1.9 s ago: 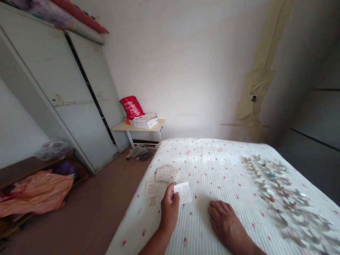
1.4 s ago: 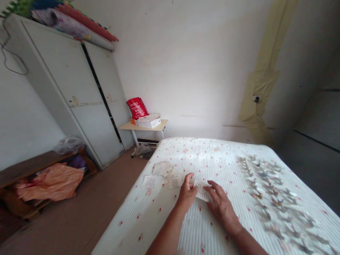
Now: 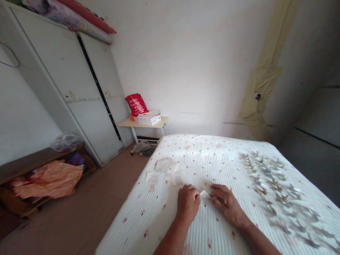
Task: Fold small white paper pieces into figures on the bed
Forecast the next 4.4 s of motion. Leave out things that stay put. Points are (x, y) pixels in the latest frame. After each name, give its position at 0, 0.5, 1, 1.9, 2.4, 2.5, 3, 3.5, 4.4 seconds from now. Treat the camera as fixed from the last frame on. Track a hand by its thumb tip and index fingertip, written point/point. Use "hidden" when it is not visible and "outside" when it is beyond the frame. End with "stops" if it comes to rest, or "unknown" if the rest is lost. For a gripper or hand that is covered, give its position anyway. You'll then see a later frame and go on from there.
left hand: (197, 195)/(200, 199) (196, 192)/(198, 188) stops
right hand: (212, 198)/(210, 197) (211, 190)/(210, 192) (211, 189)/(210, 190) (212, 189)/(211, 191) (217, 193)/(214, 192) (219, 193)/(215, 190) (207, 192)/(206, 193) (211, 194)/(208, 194) (210, 192)/(205, 195)

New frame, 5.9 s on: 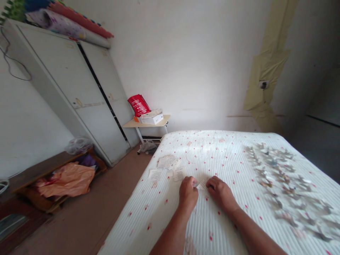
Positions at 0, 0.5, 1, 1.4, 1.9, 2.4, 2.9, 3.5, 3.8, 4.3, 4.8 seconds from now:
left hand: (191, 189)/(197, 184) (199, 188)/(199, 186) (196, 188)/(199, 188) (198, 184)/(200, 187) (198, 183)/(198, 188) (198, 185)/(198, 189) (198, 183)/(198, 189) (194, 177)/(196, 181) (195, 179)/(196, 176) (193, 180)/(195, 172) (197, 185)/(202, 182)
right hand: (212, 187)/(208, 190) (214, 187)/(208, 181) (212, 188)/(207, 185) (211, 183)/(208, 182) (214, 184)/(209, 175) (213, 186)/(209, 182) (211, 186)/(210, 186) (211, 186)/(210, 187) (215, 184)/(211, 180) (211, 185)/(205, 186) (216, 184)/(210, 185)

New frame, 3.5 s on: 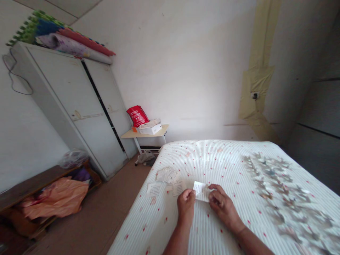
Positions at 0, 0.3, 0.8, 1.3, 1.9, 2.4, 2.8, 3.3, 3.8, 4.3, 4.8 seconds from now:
small white printed paper square: (202, 191) (202, 191) (201, 192) (205, 194) (207, 193) (208, 198) (208, 194) stops
left hand: (195, 191)/(197, 196) (196, 193)/(196, 190) (194, 194)/(194, 185) (197, 200)/(202, 196) (201, 203)/(206, 203) (202, 200)/(204, 203) (200, 199)/(201, 192) (199, 200)/(202, 196) (198, 198)/(201, 196) (199, 199)/(204, 198) (198, 199)/(203, 199)
right hand: (211, 200)/(211, 202) (216, 198)/(212, 193) (212, 199)/(206, 201) (217, 198)/(211, 200) (219, 199)/(213, 200) (214, 199)/(214, 202) (215, 199)/(213, 198) stops

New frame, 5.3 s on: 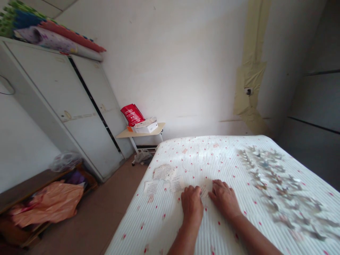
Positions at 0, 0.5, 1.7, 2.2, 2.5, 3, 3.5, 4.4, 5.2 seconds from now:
left hand: (197, 194)/(201, 194) (201, 196)/(200, 195) (195, 196)/(198, 195) (190, 198)/(195, 194) (193, 195)/(196, 193) (198, 197)/(196, 193) (197, 199)/(199, 194) (197, 200)/(201, 198) (198, 197)/(201, 197)

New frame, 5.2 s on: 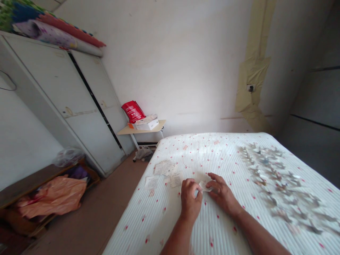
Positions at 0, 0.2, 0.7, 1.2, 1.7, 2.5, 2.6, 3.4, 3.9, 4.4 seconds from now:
small white printed paper square: (203, 186) (206, 185) (209, 190) (208, 189) (207, 188) (205, 187) (205, 186) stops
left hand: (198, 192)/(201, 191) (197, 190)/(199, 191) (200, 191)/(203, 190) (197, 196)/(207, 190) (199, 193)/(206, 192) (196, 190)/(200, 187) (196, 189)/(199, 183) (196, 188)/(199, 186) (196, 188)/(199, 183) (199, 188)/(200, 187)
right hand: (212, 191)/(207, 188) (210, 188)/(208, 188) (210, 183)/(210, 183) (217, 185)/(210, 179) (213, 196)/(207, 191) (211, 184)/(212, 190) (211, 184)/(212, 189) (212, 185)/(211, 184) (211, 185)/(209, 184) (213, 186)/(211, 188)

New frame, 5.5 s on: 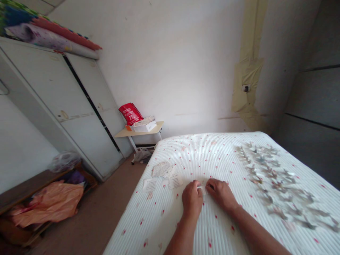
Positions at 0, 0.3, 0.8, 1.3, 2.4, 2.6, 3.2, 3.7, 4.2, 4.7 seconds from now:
left hand: (197, 189)/(200, 185) (197, 189)/(200, 185) (198, 189)/(199, 190) (199, 194)/(200, 190) (194, 195)/(200, 190) (193, 195)/(200, 190) (200, 194)/(199, 190) (195, 195)/(200, 190) (198, 197)/(199, 186) (197, 196)/(199, 187)
right hand: (209, 185)/(208, 190) (209, 186)/(208, 187) (208, 186)/(207, 189) (208, 192)/(207, 188) (214, 191)/(207, 189) (215, 191)/(207, 189) (210, 192)/(208, 188) (215, 191)/(209, 189) (214, 192)/(205, 183) (213, 193)/(205, 185)

